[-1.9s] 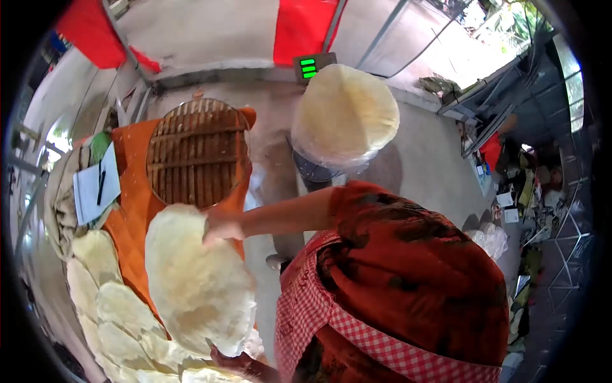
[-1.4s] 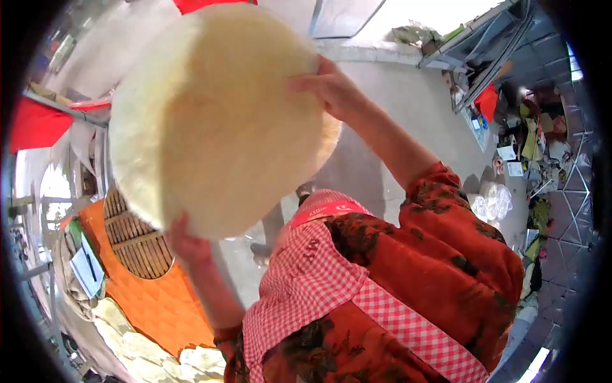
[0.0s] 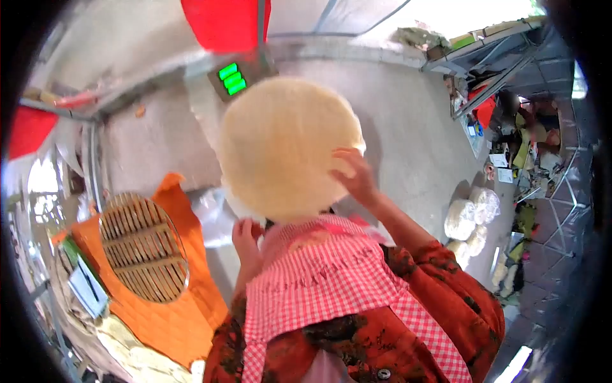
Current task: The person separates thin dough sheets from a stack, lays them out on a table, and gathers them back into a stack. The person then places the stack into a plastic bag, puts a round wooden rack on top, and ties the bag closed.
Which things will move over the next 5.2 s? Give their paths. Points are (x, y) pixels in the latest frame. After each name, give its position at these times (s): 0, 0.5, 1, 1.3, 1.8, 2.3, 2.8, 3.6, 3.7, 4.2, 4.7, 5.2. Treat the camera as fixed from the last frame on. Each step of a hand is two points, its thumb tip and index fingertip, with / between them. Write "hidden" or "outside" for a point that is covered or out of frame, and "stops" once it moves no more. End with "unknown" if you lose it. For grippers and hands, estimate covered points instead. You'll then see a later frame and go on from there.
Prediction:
thin round dough sheet: (290, 148) (290, 147) (289, 147) (289, 150) (179, 208) (106, 372) (173, 352) stops
round slatted wooden rack: (143, 248) (143, 248) (143, 248) (143, 248) (143, 248) (143, 248) (144, 251) (142, 242) (146, 248) (298, 162) (295, 145) (285, 144)
clear plastic bag: (285, 207) (285, 207) (285, 207) (285, 207) (285, 207) (285, 207) (285, 207) hidden hidden hidden hidden (238, 152)
left hand: (250, 222)/(251, 220) (264, 222)/(257, 213) (261, 203)/(256, 203) (263, 194)/(257, 190) (128, 298)/(121, 277) outside (178, 300)/(173, 303) (164, 294)/(161, 288) (168, 303)/(161, 293) (282, 243)/(270, 221) (246, 211)/(250, 218) (225, 144)/(227, 147)
right hand: (335, 172)/(338, 155) (299, 217)/(287, 197) (306, 215)/(294, 189) (314, 216)/(300, 189) (371, 167)/(376, 148) (327, 201)/(325, 185) (318, 238)/(312, 228) (282, 258)/(279, 252) (263, 252)/(258, 247) (369, 158)/(364, 156) (291, 140)/(291, 106) (271, 141)/(268, 111)

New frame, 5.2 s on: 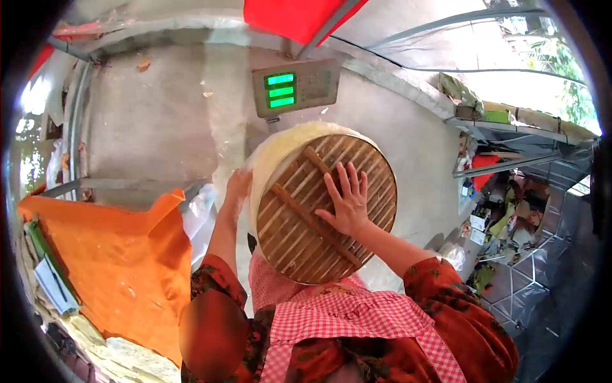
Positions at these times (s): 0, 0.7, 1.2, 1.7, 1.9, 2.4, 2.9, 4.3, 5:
clear plastic bag: (251, 170) (289, 125) (308, 118) (308, 119) (296, 136) (292, 136) (255, 161) (335, 213) (377, 227)
left hand: (247, 172)/(246, 172) (270, 130)/(267, 127) (270, 126)/(269, 122) (240, 153)/(242, 145) (237, 227)/(230, 220) (282, 247)/(269, 239) (226, 214)/(221, 211) (256, 280)/(255, 276) (300, 269)/(281, 260)
right hand: (319, 211)/(328, 175) (323, 213)/(332, 175) (320, 117)/(320, 113) (359, 134)/(357, 132) (367, 181)/(366, 178) (359, 235)/(354, 234) (382, 167)/(374, 169) (403, 226)/(398, 230) (426, 226)/(422, 221)

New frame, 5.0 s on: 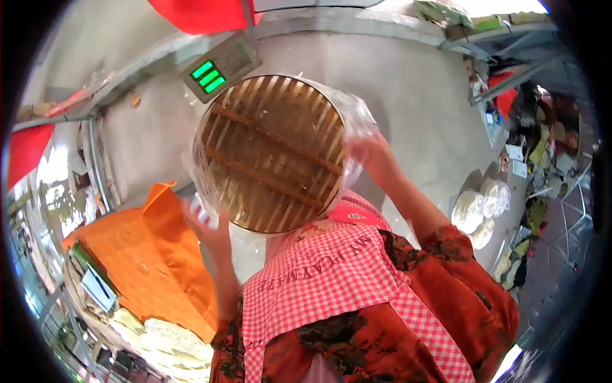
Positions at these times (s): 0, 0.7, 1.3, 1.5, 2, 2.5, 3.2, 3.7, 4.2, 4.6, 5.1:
round slatted wooden rack: (271, 153) (271, 153) (271, 153) (271, 153) (269, 157) (272, 181) (129, 254) (133, 251) stops
clear plastic bag: (282, 153) (266, 139) (285, 157) (288, 169) (284, 160) (245, 182) (245, 182) (284, 157) (273, 161) (264, 160) (266, 157)
left hand: (221, 209)/(203, 204) (257, 164)/(250, 151) (220, 171)/(220, 165) (204, 200)/(200, 200) (217, 207)/(203, 196) (198, 212)/(196, 203) (231, 235)/(226, 225) (205, 195)/(203, 191) (255, 214)/(246, 192) (241, 172)/(235, 156) (217, 168)/(227, 175)
right hand: (359, 139)/(353, 135) (264, 154)/(256, 130) (382, 129)/(375, 126) (404, 134)/(405, 130) (346, 161)/(348, 160) (383, 185)/(371, 161) (143, 255)/(142, 251) (358, 152)/(370, 129) (243, 188)/(248, 192) (255, 189)/(263, 182) (254, 214)/(244, 202)

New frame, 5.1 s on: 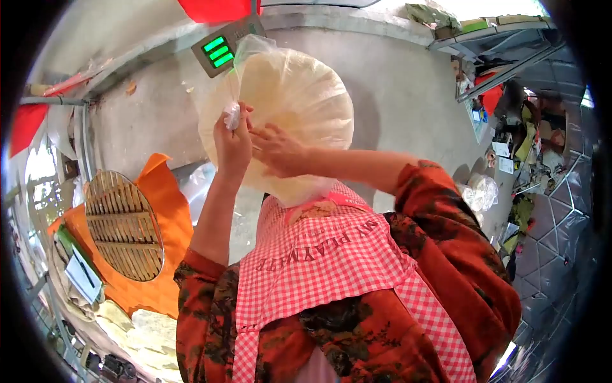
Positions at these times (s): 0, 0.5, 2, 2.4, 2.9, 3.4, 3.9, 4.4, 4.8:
clear plastic bag: (275, 120) (277, 117) (286, 114) (287, 116) (279, 116) (272, 117) (275, 115) (272, 115) (277, 121)
left hand: (242, 105)/(249, 115) (253, 87)/(259, 106) (282, 91)/(272, 79) (288, 102)/(269, 70) (275, 111)/(276, 111) (262, 95)/(268, 105) (275, 111)/(277, 106) (267, 104)/(265, 102) (263, 136)/(264, 134)
right hand: (265, 170)/(256, 156) (265, 168)/(258, 159) (279, 94)/(280, 89) (284, 96)/(290, 92) (284, 132)/(284, 132) (271, 92)/(272, 88) (276, 87)/(263, 84) (275, 94)/(274, 93) (294, 82)/(298, 83)

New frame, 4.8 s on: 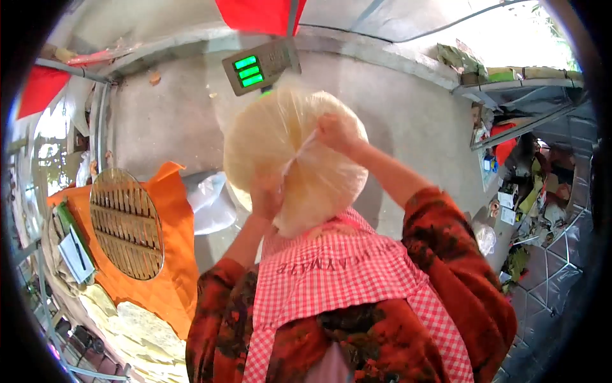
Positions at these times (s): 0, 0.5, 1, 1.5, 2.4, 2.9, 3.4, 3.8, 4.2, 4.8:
clear plastic bag: (295, 156) (290, 155) (285, 151) (291, 156) (306, 161) (328, 147) (313, 144) (318, 142) (318, 149) (321, 147)
left hand: (281, 175)/(282, 173) (302, 148)/(299, 153) (314, 155)/(305, 158) (308, 145)/(300, 149) (301, 152)/(304, 156) (283, 145)/(287, 152) (265, 157)/(265, 172) (280, 165)/(281, 167) (301, 192)/(299, 175) (312, 181)/(313, 170)
right hand: (320, 126)/(324, 127) (311, 188)/(305, 181) (256, 165)/(247, 156) (277, 185)/(265, 178) (297, 161)/(292, 140) (311, 144)/(303, 144) (310, 145)/(307, 146) (295, 168)/(297, 166) (296, 173)/(300, 171) (293, 185)/(294, 181)

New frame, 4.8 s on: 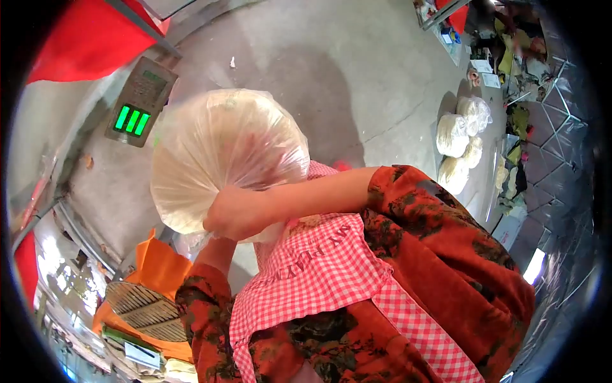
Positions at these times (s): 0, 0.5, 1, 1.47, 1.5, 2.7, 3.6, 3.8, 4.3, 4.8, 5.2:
clear plastic bag: (230, 161) (223, 170) (210, 183) (214, 175) (214, 176) (221, 185) (219, 189) (219, 188) (221, 183) (217, 187) (217, 189)
left hand: (249, 194)/(242, 185) (251, 189)/(247, 179) (214, 204)/(214, 202) (206, 200)/(212, 206) (203, 200)/(210, 205) (204, 180)/(212, 186) (203, 181)/(213, 185) (202, 185)/(214, 189) (231, 195)/(230, 189) (220, 184)/(222, 179) (212, 189)/(213, 187)
right hand: (222, 235)/(222, 226) (210, 215)/(212, 210) (200, 214)/(202, 212) (211, 145)/(206, 142) (210, 145)/(206, 139) (266, 235)/(254, 248) (234, 228)/(227, 230) (217, 190)/(215, 193) (204, 161)/(210, 164) (213, 227)/(197, 225) (229, 199)/(231, 193)

